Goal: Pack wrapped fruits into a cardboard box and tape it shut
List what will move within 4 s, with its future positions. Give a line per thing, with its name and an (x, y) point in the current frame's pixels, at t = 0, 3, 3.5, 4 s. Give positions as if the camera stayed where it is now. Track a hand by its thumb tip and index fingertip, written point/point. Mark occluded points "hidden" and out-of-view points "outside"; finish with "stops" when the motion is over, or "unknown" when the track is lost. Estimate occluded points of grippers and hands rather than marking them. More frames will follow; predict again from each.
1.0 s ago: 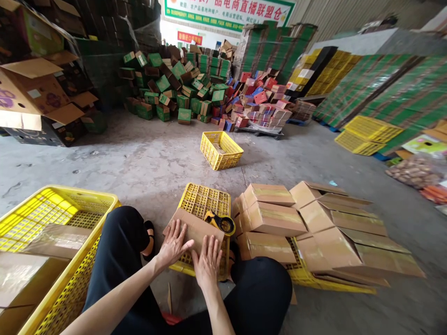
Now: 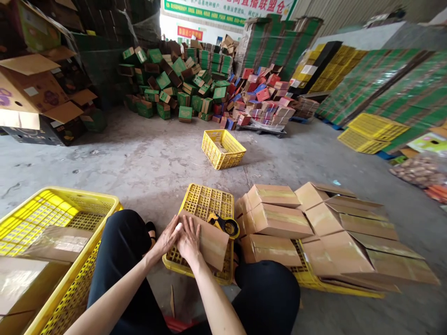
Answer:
small taped brown cardboard box: (201, 240) (196, 251) (199, 247) (199, 245)
right hand: (177, 235)/(178, 220) (218, 252)/(226, 247) (215, 254)/(227, 247) (202, 261)/(205, 245)

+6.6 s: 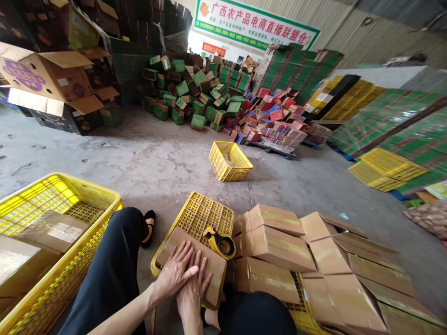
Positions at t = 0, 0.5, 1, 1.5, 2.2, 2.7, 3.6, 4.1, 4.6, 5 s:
small taped brown cardboard box: (192, 265) (195, 264) (193, 264) (191, 265) (194, 263) (195, 264) (192, 266) (193, 266) (208, 268) (203, 260)
left hand: (195, 270)/(194, 249) (181, 272)/(178, 248) (175, 276)/(177, 254) (197, 278)/(197, 259) (181, 254)/(181, 239) (176, 250)/(176, 233) (171, 261)/(172, 242) (172, 246)/(168, 239) unknown
right hand: (184, 270)/(189, 254) (191, 285)/(206, 271) (184, 289)/(194, 270) (176, 277)/(183, 263) (183, 262)/(192, 248) (193, 271)/(200, 255) (210, 284)/(220, 277) (215, 283)/(223, 273) (187, 268)/(202, 251) (193, 264)/(199, 246)

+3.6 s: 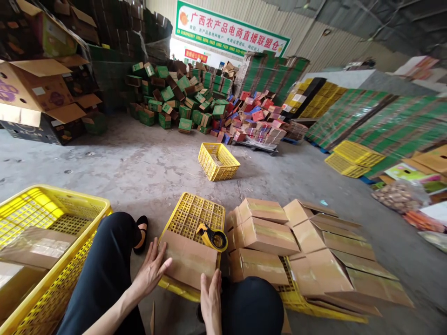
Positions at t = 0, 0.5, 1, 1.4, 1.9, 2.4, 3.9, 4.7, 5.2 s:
small taped brown cardboard box: (187, 261) (188, 261) (201, 257) (196, 250) (198, 246) (197, 245) (200, 244) (197, 247) (195, 246)
left hand: (166, 259)/(166, 241) (166, 244)/(162, 238) unknown
right hand: (205, 274)/(215, 268) (209, 271)/(217, 263) (181, 260)/(194, 242) (187, 256)/(192, 238) (198, 260)/(203, 241) (204, 246)/(210, 233) (193, 245)/(197, 230) (177, 250)/(186, 228) (175, 272)/(184, 245)

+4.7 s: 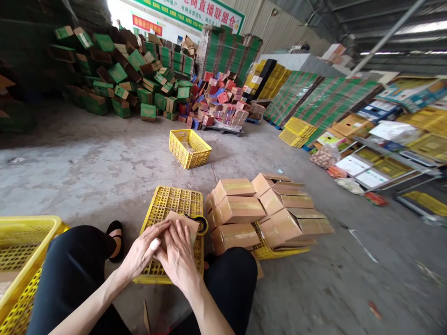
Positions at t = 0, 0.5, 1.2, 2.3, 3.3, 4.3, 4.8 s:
left hand: (160, 239)/(169, 223) (159, 239)/(168, 221) (174, 273)/(178, 235) (186, 267)/(184, 233) (187, 286)/(195, 250) (171, 253)/(169, 223) (172, 251)/(171, 222)
right hand: (157, 246)/(164, 222) (158, 269)/(163, 239) (178, 268)/(178, 246) unknown

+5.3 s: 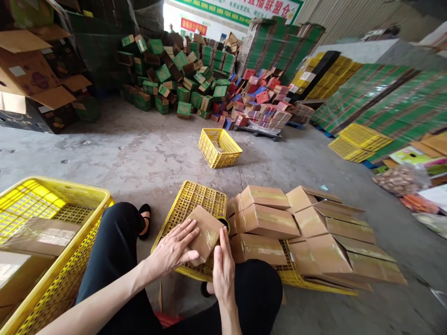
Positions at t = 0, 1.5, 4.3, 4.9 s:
small taped brown cardboard box: (201, 235) (201, 232) (192, 237) (194, 235)
left hand: (198, 258)/(200, 229) (191, 262)/(195, 230) (187, 239)/(189, 228) (187, 237)/(186, 221)
right hand: (213, 246)/(215, 228) (182, 229)/(188, 211) (184, 244)/(187, 230) (196, 245)/(205, 234)

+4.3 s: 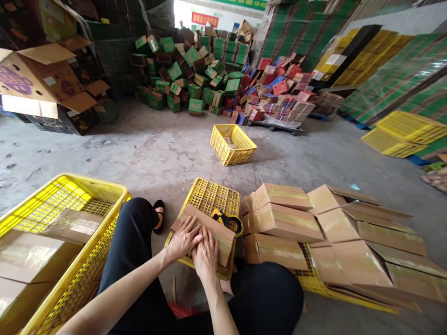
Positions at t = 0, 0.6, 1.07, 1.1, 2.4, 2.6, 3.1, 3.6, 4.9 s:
left hand: (199, 237)/(201, 226) (199, 235)/(198, 219) (204, 246)/(205, 227) (202, 246)/(204, 227) (194, 244)/(191, 226) (196, 245)/(192, 227) (202, 242)/(200, 225) (194, 228)/(194, 213) (213, 253)/(213, 233)
right hand: (196, 242)/(199, 228) (209, 244)/(218, 233) (212, 249)/(226, 238) (212, 251)/(225, 240) (201, 252)/(209, 239) (200, 246)/(205, 232) (198, 242)/(200, 225) (204, 239)/(210, 226) (195, 260)/(202, 247)

